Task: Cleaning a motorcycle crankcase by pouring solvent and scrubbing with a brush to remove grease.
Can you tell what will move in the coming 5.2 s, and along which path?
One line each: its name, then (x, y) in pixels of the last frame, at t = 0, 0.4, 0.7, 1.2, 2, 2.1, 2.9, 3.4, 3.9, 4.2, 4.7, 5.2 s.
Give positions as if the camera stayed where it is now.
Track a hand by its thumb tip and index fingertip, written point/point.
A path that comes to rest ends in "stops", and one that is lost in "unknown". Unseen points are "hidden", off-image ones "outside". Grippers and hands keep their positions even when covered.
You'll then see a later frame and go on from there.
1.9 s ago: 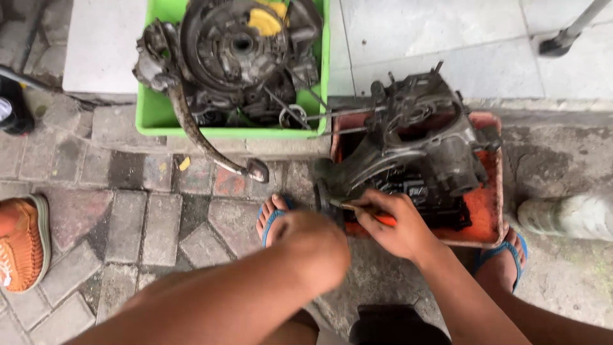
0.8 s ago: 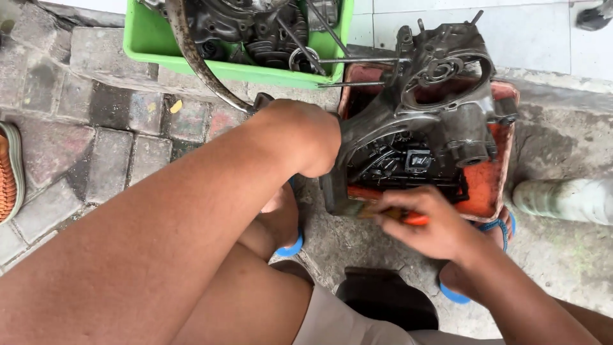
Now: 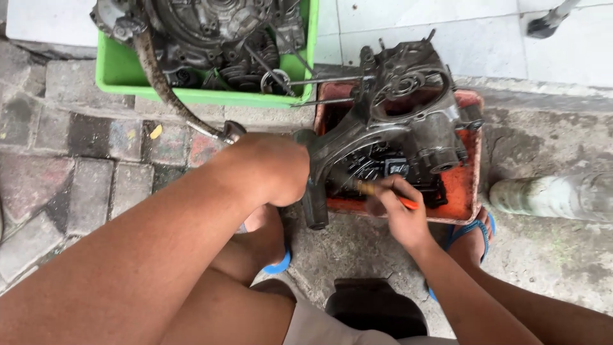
paintbrush with orange-tipped wooden handle: (375, 192) (400, 163) (376, 183) (382, 166) (340, 147) (330, 142) (391, 165) (398, 127) (379, 166) (380, 162) (356, 196) (379, 186)
left hand: (291, 187)/(283, 186) (293, 192)/(286, 199) (295, 192)/(292, 205) (296, 193)/(291, 207) (297, 207)/(294, 213) (295, 205)/(292, 215) (299, 208)/(293, 214) (297, 207)/(290, 212) (296, 209)/(294, 214) (299, 210)/(295, 215) (302, 209)/(296, 216) (301, 202)/(293, 216)
right hand: (375, 188)/(369, 193) (396, 164)/(391, 166) (384, 179)/(376, 182) (384, 164)/(377, 166) (339, 148)/(350, 130) (327, 162)/(337, 143) (384, 164)/(381, 158) (399, 134)/(392, 125) (372, 171)/(374, 164) (366, 171)/(368, 159) (352, 192)/(346, 186) (365, 181)/(360, 174)

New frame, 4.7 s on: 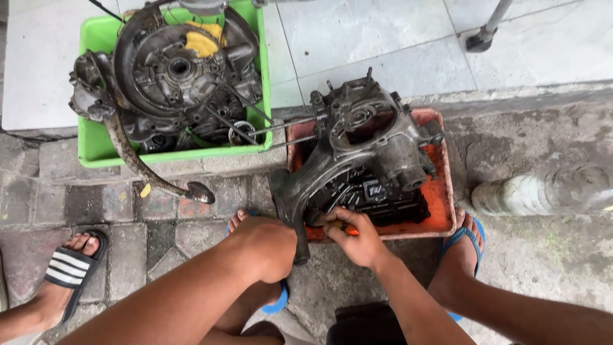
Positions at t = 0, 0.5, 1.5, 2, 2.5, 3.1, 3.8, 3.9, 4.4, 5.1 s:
paintbrush with orange-tipped wooden handle: (334, 224) (355, 210) (352, 199) (363, 185) (347, 204) (357, 194) (356, 181) (357, 187) (352, 198) (355, 193)
left hand: (281, 246)/(278, 253) (279, 240)/(274, 255) (267, 259)/(251, 244) (282, 278)/(244, 227) (226, 253)/(237, 214) (284, 266)/(287, 235) (205, 265)/(206, 241) (236, 266)/(241, 225) (272, 190)/(270, 155) (269, 198)/(269, 196)
right hand: (330, 221)/(324, 216) (341, 208)/(335, 201) (342, 196)/(340, 192) (354, 182)/(352, 180) (345, 196)/(340, 191) (349, 193)/(345, 182) (350, 188)/(346, 175) (354, 189)/(349, 176) (347, 200)/(346, 186) (349, 195)/(346, 183)

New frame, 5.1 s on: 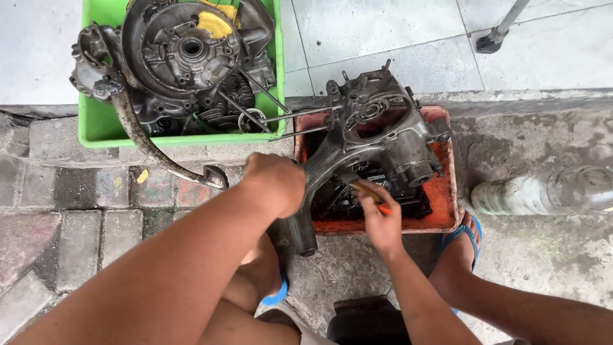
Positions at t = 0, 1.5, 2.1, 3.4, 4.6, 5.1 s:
paintbrush with orange-tipped wooden handle: (365, 191) (351, 206) (333, 208) (364, 176) (364, 180) (375, 153)
left hand: (280, 192)/(278, 190) (271, 178)/(270, 181) (271, 177)/(269, 180) (277, 177)/(279, 174) (275, 180)/(275, 180) (270, 180)/(270, 180)
right hand: (359, 192)/(356, 181) (343, 211)/(333, 199) (327, 210)/(317, 199) (361, 174)/(358, 162) (359, 183)/(358, 172) (372, 155)/(368, 146)

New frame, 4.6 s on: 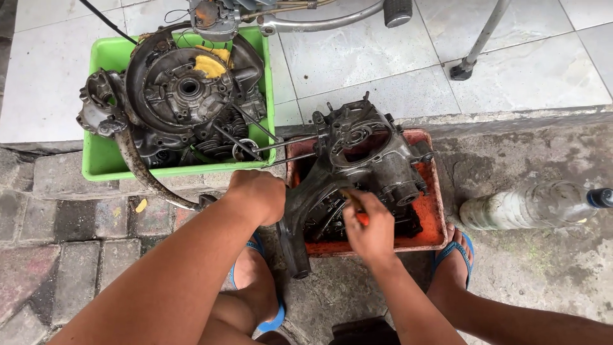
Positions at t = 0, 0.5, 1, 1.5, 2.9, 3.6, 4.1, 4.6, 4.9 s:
paintbrush with orange-tipped wooden handle: (353, 201) (362, 175) (387, 180) (409, 166) (409, 183) (382, 194) (407, 190) (366, 206) (372, 208)
right hand: (349, 204)/(347, 194) (359, 178)/(355, 168) (382, 187)/(387, 174) (410, 169)/(406, 159) (404, 182)/(399, 172) (378, 190)/(372, 181) (409, 189)/(399, 183) (366, 224)/(366, 210) (361, 231)/(364, 222)

